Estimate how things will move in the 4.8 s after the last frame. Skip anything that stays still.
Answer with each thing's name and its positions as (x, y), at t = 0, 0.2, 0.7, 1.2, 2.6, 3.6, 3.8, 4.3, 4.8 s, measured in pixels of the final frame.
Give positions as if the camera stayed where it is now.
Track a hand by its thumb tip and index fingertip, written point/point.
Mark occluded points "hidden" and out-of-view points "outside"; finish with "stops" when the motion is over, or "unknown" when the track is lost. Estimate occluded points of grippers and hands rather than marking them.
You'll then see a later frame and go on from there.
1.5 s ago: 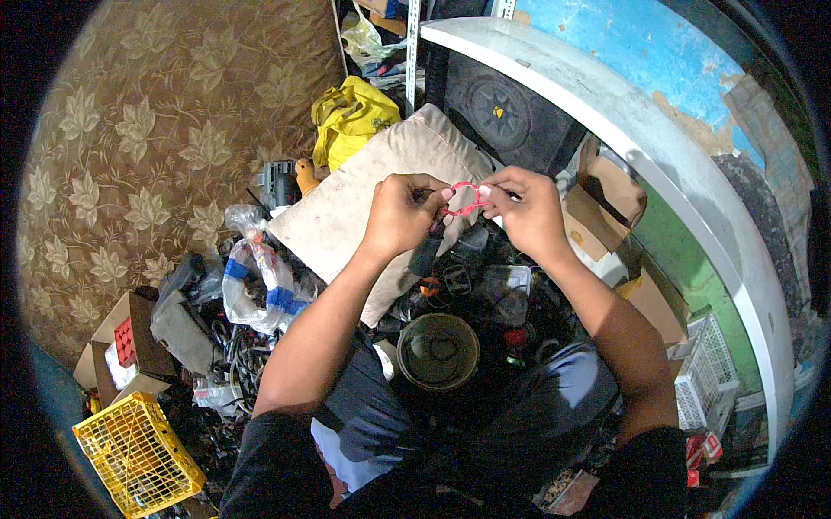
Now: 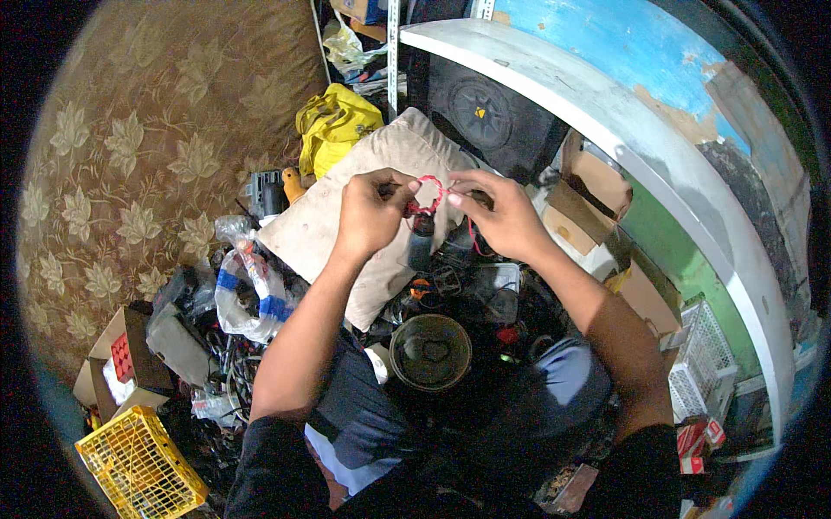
red wire coil with attached dark cylindrical part: (427, 209) (435, 209) (439, 232) (445, 230) (452, 217) (390, 190) (362, 192) (407, 211) (441, 237)
left hand: (413, 184)/(415, 190) (427, 184)/(430, 192) (437, 204)/(437, 209) (439, 202)/(438, 206) (442, 193)/(440, 196) (374, 168)/(375, 174) (347, 164)/(350, 171) (400, 177)/(400, 185) (446, 207)/(445, 212)
right hand: (453, 198)/(454, 180) (458, 196)/(458, 195) (479, 195)/(474, 185) (453, 212)/(449, 215) (457, 199)/(458, 196) (525, 202)/(527, 210) (562, 174)/(560, 191) (507, 207)/(499, 197) (474, 205)/(470, 202)

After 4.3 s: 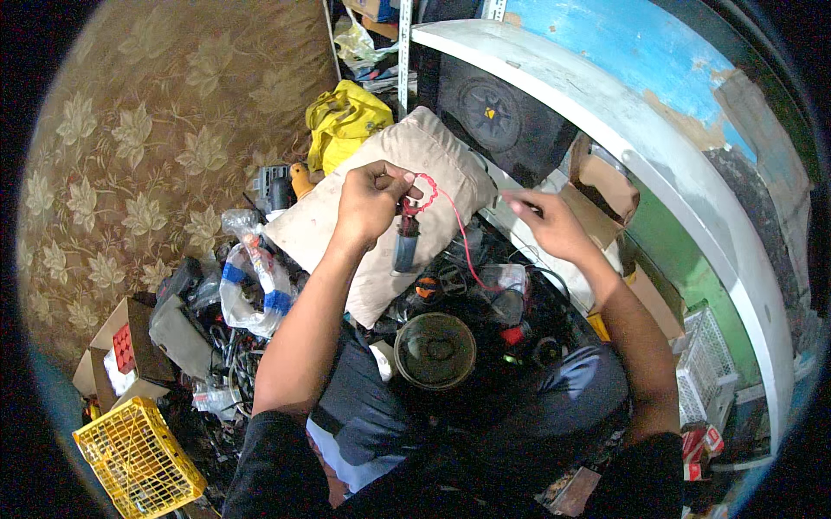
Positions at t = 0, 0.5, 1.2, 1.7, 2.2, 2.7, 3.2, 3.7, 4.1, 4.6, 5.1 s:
red wire coil with attached dark cylindrical part: (415, 208) (450, 235) (452, 234) (449, 227) (456, 225) (454, 224) (433, 245) (414, 213) (384, 209) (444, 228) (439, 226)
left hand: (410, 174)/(410, 182) (455, 205)/(454, 210) (452, 198)/(454, 205) (453, 193)/(452, 198) (453, 191)/(451, 198) (450, 195)/(444, 196) (438, 229)/(438, 225) (415, 190)/(412, 186) (391, 180)/(385, 187) (445, 203)/(437, 208) (442, 195)/(441, 205)
right hand: (515, 207)/(508, 196) (483, 204)/(479, 200) (470, 207)/(466, 201) (464, 209)/(455, 215) (456, 209)/(451, 212) (470, 208)/(467, 201) (553, 175)/(549, 168) (558, 198)/(564, 198) (559, 227)/(555, 219) (465, 209)/(463, 199) (464, 213)/(457, 207)

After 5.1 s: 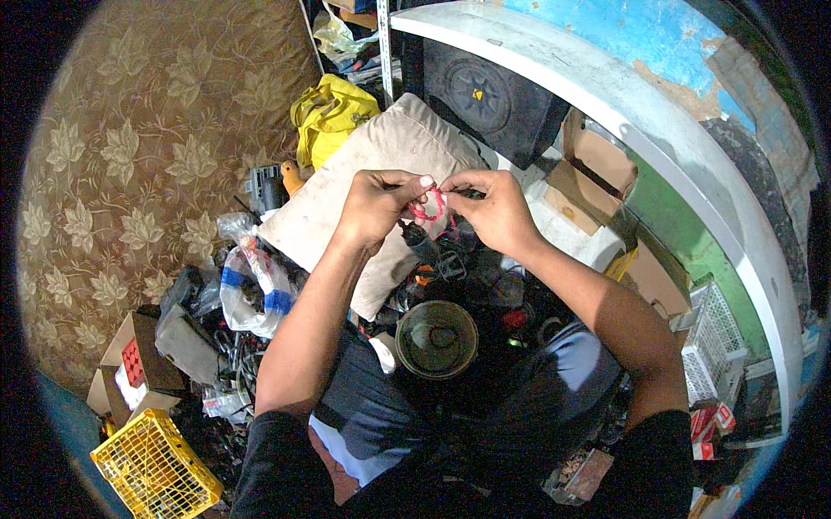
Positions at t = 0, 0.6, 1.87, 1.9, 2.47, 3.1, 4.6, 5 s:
red wire coil with attached dark cylindrical part: (428, 213) (435, 211) (443, 209) (444, 209) (412, 214) (445, 217) (415, 198) (382, 191)
left hand: (428, 180)/(428, 191) (441, 178)/(437, 189) (440, 181)/(438, 190) (440, 180)/(437, 190) (419, 181)/(415, 193) (448, 189)/(442, 199) (412, 165)/(410, 179) (381, 161)/(376, 177)
right hand: (453, 198)/(445, 192) (455, 199)/(443, 198) (458, 192)/(454, 186) (462, 188)/(456, 185) (491, 177)/(482, 186) (442, 224)/(442, 235) (455, 183)/(443, 188) (543, 160)/(532, 162)

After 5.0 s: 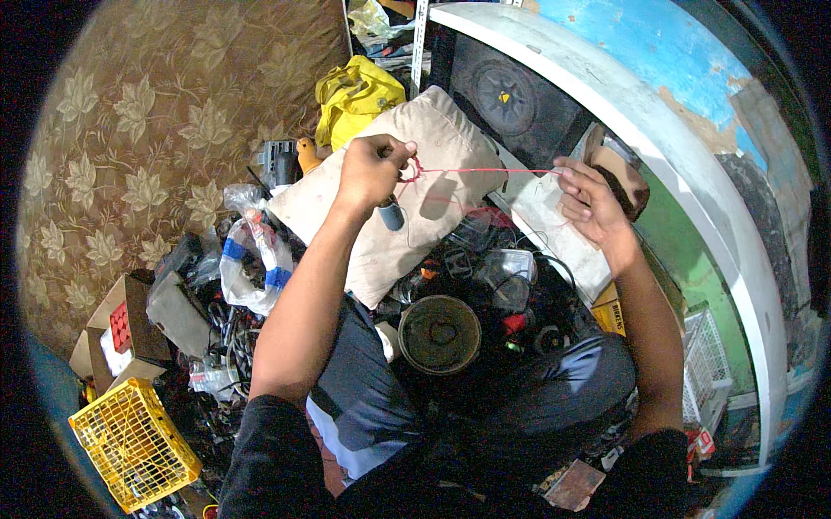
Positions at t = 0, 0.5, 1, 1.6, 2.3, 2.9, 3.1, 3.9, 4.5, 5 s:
red wire coil with attached dark cylindrical part: (410, 178) (433, 193) (446, 212) (462, 207) (461, 204) (460, 204) (460, 204) (451, 194) (402, 174) (430, 199)
left hand: (413, 148)/(405, 163) (441, 154)/(433, 171) (452, 193)/(452, 194) (471, 180)/(470, 186) (468, 174)/(466, 181) (461, 176)/(461, 181) (464, 178)/(462, 183) (455, 176)/(453, 174) (407, 155)/(402, 155) (440, 175)/(434, 183)
right hand: (572, 170)/(560, 170) (507, 198)/(506, 190) (477, 197)/(478, 197) (478, 193)/(472, 186) (484, 191)/(467, 191) (464, 195)/(456, 195) (469, 196)/(464, 198) (481, 180)/(468, 190) (550, 194)/(555, 203) (510, 210)/(505, 195)

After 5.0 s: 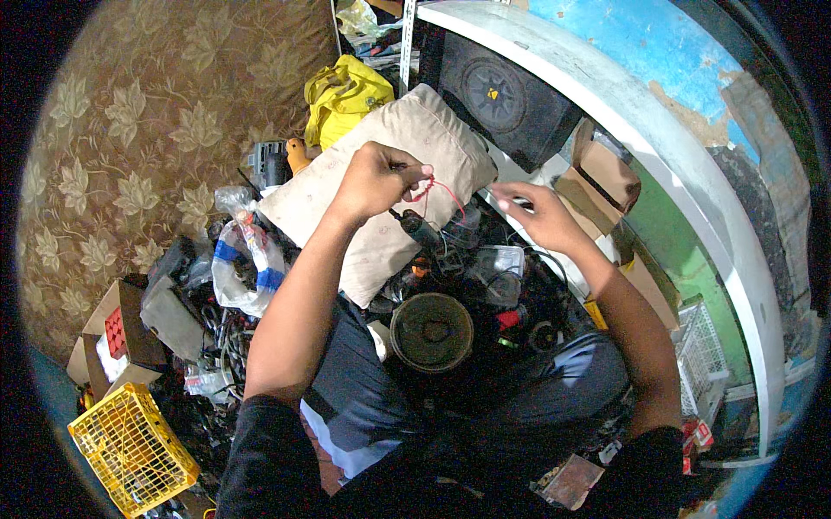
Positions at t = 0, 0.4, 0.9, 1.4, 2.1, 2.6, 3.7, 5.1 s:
red wire coil with attached dark cylindrical part: (418, 196) (445, 203) (474, 216) (457, 201) (469, 192) (441, 186) (436, 183) (459, 197)
left hand: (428, 172)/(422, 180) (450, 180)/(446, 186) (484, 189)/(478, 202) (466, 174)/(464, 184) (470, 173)/(468, 177) (444, 159)/(440, 162) (439, 153)/(440, 161) (461, 164)/(463, 176)
right hand: (500, 206)/(494, 191) (479, 191)/(476, 186) (480, 201)/(467, 185) (480, 185)/(466, 186) (466, 188)/(456, 184) (500, 174)/(489, 161) (492, 200)/(487, 184) (470, 194)/(463, 196)

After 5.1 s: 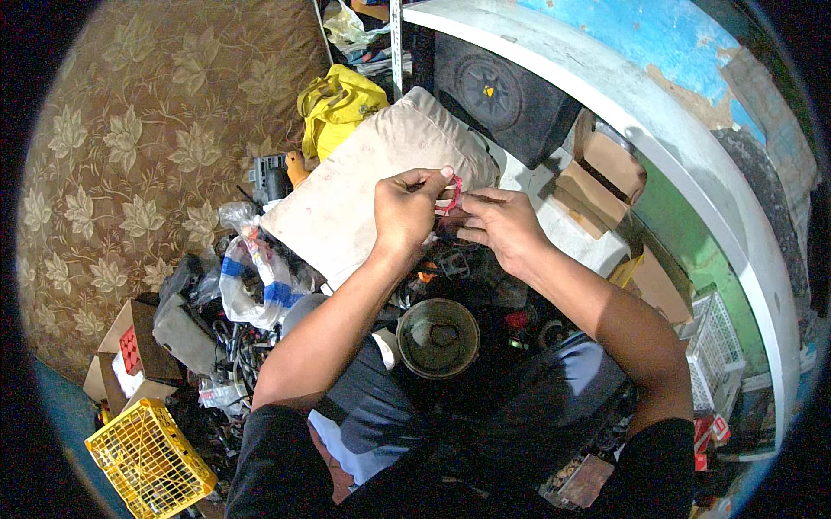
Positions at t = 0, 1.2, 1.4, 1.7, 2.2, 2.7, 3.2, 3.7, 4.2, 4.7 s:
red wire coil with attached dark cylindrical part: (451, 204) (482, 183) (474, 179) (466, 166) (436, 156) (409, 155) (380, 152) (423, 178) (451, 181) (452, 220)
left hand: (448, 170)/(452, 182) (472, 161)/(479, 172) (464, 159)/(472, 168) (456, 151)/(456, 160) (417, 133)/(416, 147) (392, 131)/(396, 146) (371, 125)/(377, 137) (418, 150)/(421, 163) (446, 162)/(450, 172) (462, 191)/(458, 209)
right hand: (462, 200)/(455, 202) (485, 160)/(486, 166) (474, 170)/(476, 170) (466, 173)/(465, 163) (455, 141)/(449, 132) (531, 104)/(512, 118) (584, 217)/(584, 220) (501, 178)/(499, 177) (456, 183)/(455, 188) (462, 202)/(464, 199)

